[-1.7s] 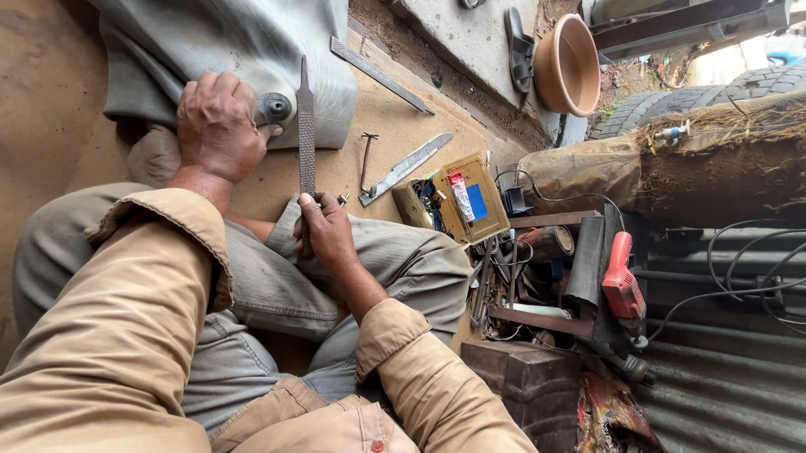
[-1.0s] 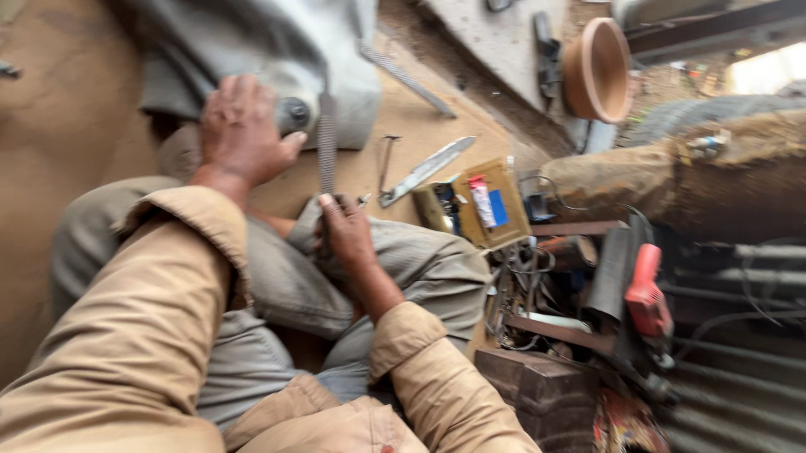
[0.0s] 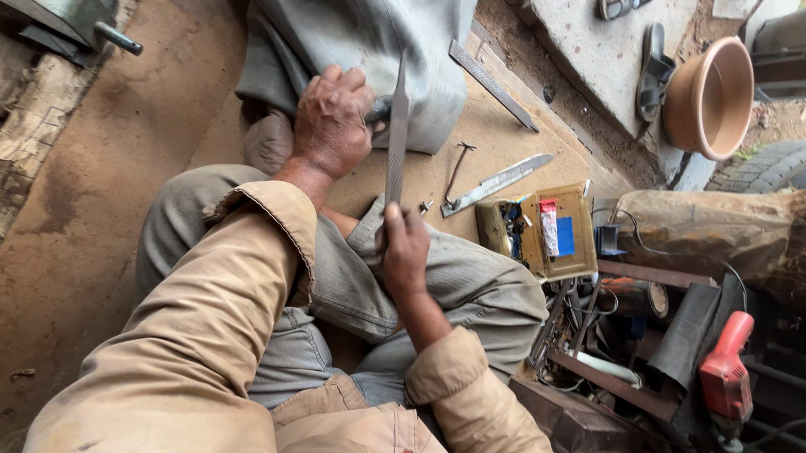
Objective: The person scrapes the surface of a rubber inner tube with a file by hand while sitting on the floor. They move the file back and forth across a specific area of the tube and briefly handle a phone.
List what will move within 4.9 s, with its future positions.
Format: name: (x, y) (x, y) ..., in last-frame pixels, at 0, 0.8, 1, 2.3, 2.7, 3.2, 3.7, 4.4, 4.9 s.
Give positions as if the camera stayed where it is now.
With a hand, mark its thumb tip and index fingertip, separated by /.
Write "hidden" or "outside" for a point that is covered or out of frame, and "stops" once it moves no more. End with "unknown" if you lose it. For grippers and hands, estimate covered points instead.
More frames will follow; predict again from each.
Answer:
grey rubber inner tube: (359, 48) (358, 60) (359, 68) (353, 68) (361, 71) (341, 78) (352, 66) (353, 72) (359, 70)
coarse metal rasp file: (397, 151) (408, 87) (397, 107) (396, 142) (414, 93) (415, 151) (398, 161) (412, 153) (409, 160)
left hand: (372, 115)/(370, 104) (369, 119)/(369, 121) (377, 125)/(371, 127) (368, 134)/(369, 134) (373, 136)/(373, 138) (378, 150)/(368, 135) (378, 135)/(367, 133) (394, 142)/(374, 131) (390, 140)/(382, 131)
right hand: (392, 204)/(382, 214) (402, 139)/(389, 153) (392, 158)/(383, 171) (385, 204)/(380, 216) (407, 144)/(396, 157) (408, 208)/(396, 224) (399, 222)/(389, 234) (417, 212)/(408, 220) (412, 220)/(407, 233)

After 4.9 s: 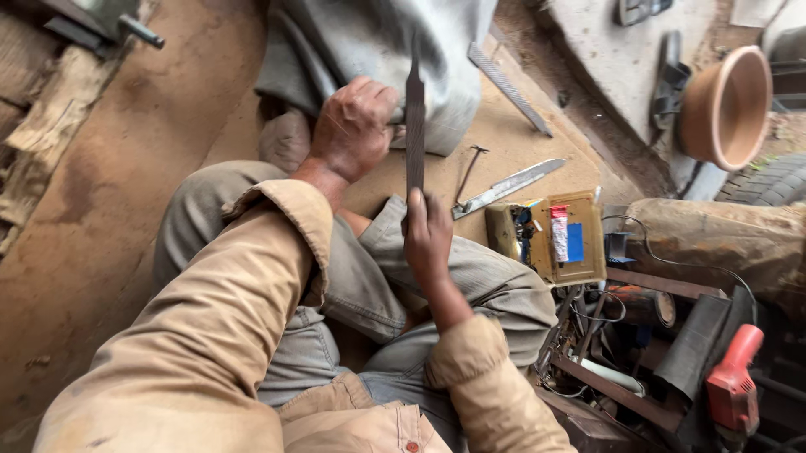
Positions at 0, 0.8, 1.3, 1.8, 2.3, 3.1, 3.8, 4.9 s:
grey rubber inner tube: (374, 53) (373, 53) (407, 59) (427, 51) (428, 53) (426, 60) stops
coarse metal rasp file: (414, 138) (426, 142) (437, 115) (476, 133) (459, 76) (447, 79) (450, 99) (557, 111)
left hand: (398, 118)/(391, 108) (405, 129)/(387, 114) (429, 130)/(414, 114) (438, 128)/(434, 92) (446, 121)/(433, 104) (435, 123)/(435, 111) (438, 134)/(430, 120) (450, 145)/(426, 104)
right hand: (414, 194)/(409, 206) (430, 196)/(419, 207) (445, 177)/(438, 188) (479, 184)/(467, 194) (468, 122)/(460, 139) (461, 129)/(455, 136) (462, 152)/(458, 156) (561, 129)/(541, 135)

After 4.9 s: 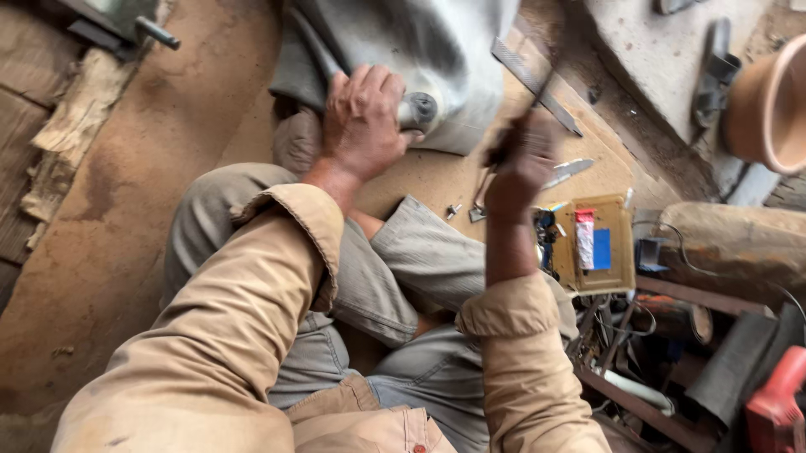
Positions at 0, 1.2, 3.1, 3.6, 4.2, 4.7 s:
grey rubber inner tube: (393, 53) outside (416, 71) (406, 37) (412, 9) (443, 46)
coarse metal rasp file: (535, 101) (464, 67) (477, 178) stops
smartphone in orange case: hidden hidden hidden (781, 431) outside outside
left hand: (424, 136)/(397, 94) (409, 13)/outside (384, 66)/(336, 51) (371, 86)/(323, 74) (364, 84)/(315, 75) (362, 69)/(322, 62)
right hand: (533, 121)/(514, 127) (478, 102)/(474, 94) outside outside outside outside/(790, 446)

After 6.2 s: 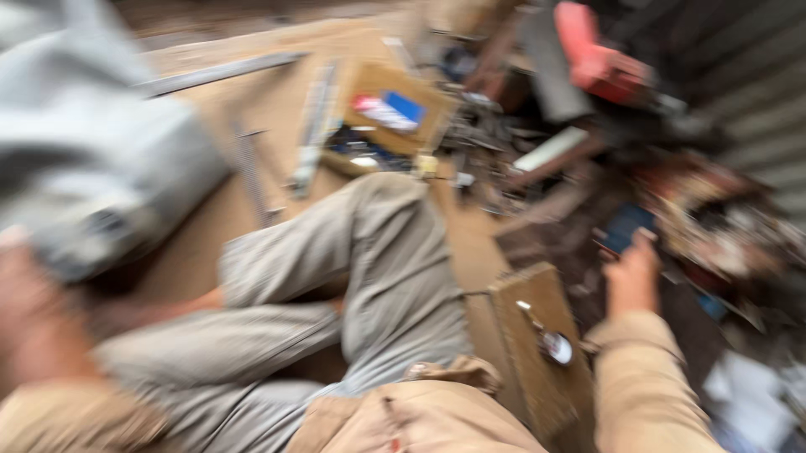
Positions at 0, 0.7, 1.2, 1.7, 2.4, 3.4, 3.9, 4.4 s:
grey rubber inner tube: hidden (10, 196) (1, 196) (29, 184) outside outside outside outside
coarse metal rasp file: (249, 170) (249, 170) (249, 170) (249, 170) (236, 143) (205, 150) (163, 204) (63, 191)
smartphone in orange case: (627, 230) (611, 256) (609, 249) hidden hidden hidden hidden hidden
right hand: (647, 213)/(634, 209) (593, 231)/(596, 247) (583, 236)/(606, 244) (496, 142)/(512, 128) (226, 177)/(254, 163) (217, 183)/(203, 195) (188, 237)/(192, 225) (120, 234)/(102, 199)

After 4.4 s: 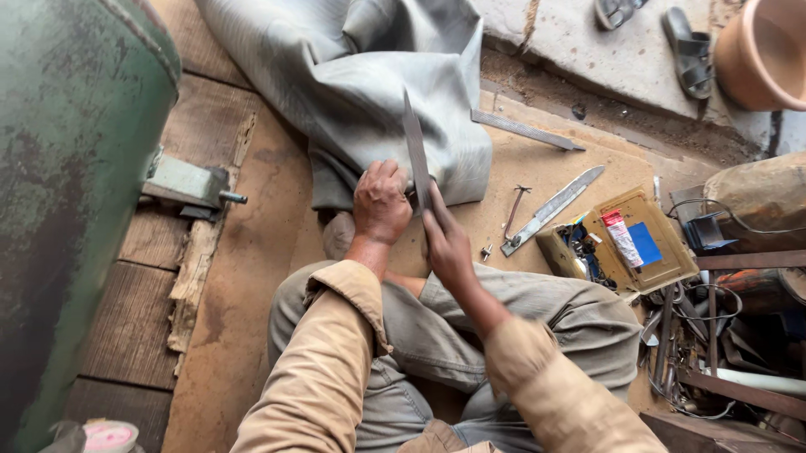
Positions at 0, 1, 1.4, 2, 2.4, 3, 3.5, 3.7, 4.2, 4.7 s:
grey rubber inner tube: (368, 88) (376, 83) (373, 85) (369, 87) (374, 72) (375, 77) (370, 76) (369, 76) (368, 79) (369, 70)
coarse metal rasp file: (418, 164) (432, 133) (440, 173) (447, 204) (433, 135) (442, 182) (440, 193) (441, 139) (452, 174) (445, 196)
left hand: (400, 184)/(402, 183) (406, 186)/(410, 187) (400, 183)/(406, 182) (399, 182)/(407, 173) (420, 189)/(411, 165) (410, 178)/(412, 171) (405, 181)/(414, 169) stops
right hand: (426, 215)/(431, 183) (440, 186)/(443, 160) (448, 225)/(454, 193) (452, 243)/(456, 212) (441, 174)/(444, 145) (450, 230)/(452, 199) (447, 240)/(452, 209) (447, 191)/(451, 162) (462, 225)/(464, 197) (455, 238)/(460, 207)

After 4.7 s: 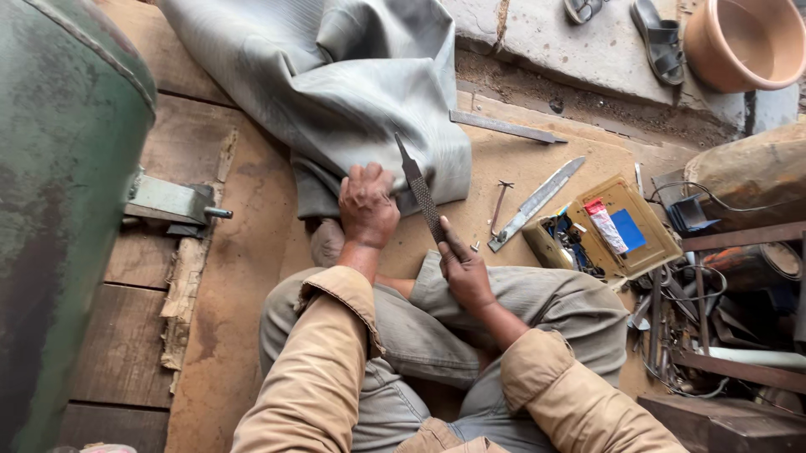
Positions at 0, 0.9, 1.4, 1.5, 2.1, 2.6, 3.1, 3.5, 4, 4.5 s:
grey rubber inner tube: (340, 88) (338, 64) (336, 65) (341, 70) (348, 84) (350, 89) (340, 60) (358, 78) (367, 81) (362, 70)
coarse metal rasp file: (424, 204) (410, 125) (425, 150) (420, 124) (410, 122) (424, 159) (420, 194) (417, 209) (430, 205) (405, 126)
left hand: (384, 193)/(391, 183) (384, 188)/(392, 173) (395, 186)/(393, 164) (397, 190)/(393, 166) (393, 188)/(396, 169) (404, 190)/(398, 179) (396, 184)/(400, 168) (392, 204)/(398, 176) (392, 192)/(391, 179) (393, 182)/(396, 177)
right hand: (438, 243)/(441, 213) (419, 177)/(421, 152) (431, 196)/(432, 171) (424, 174)/(427, 151) (414, 178)/(419, 151) (430, 213)/(437, 184) (429, 240)/(435, 210) (429, 252)/(432, 222) (439, 240)/(433, 249) (414, 172)/(419, 140)

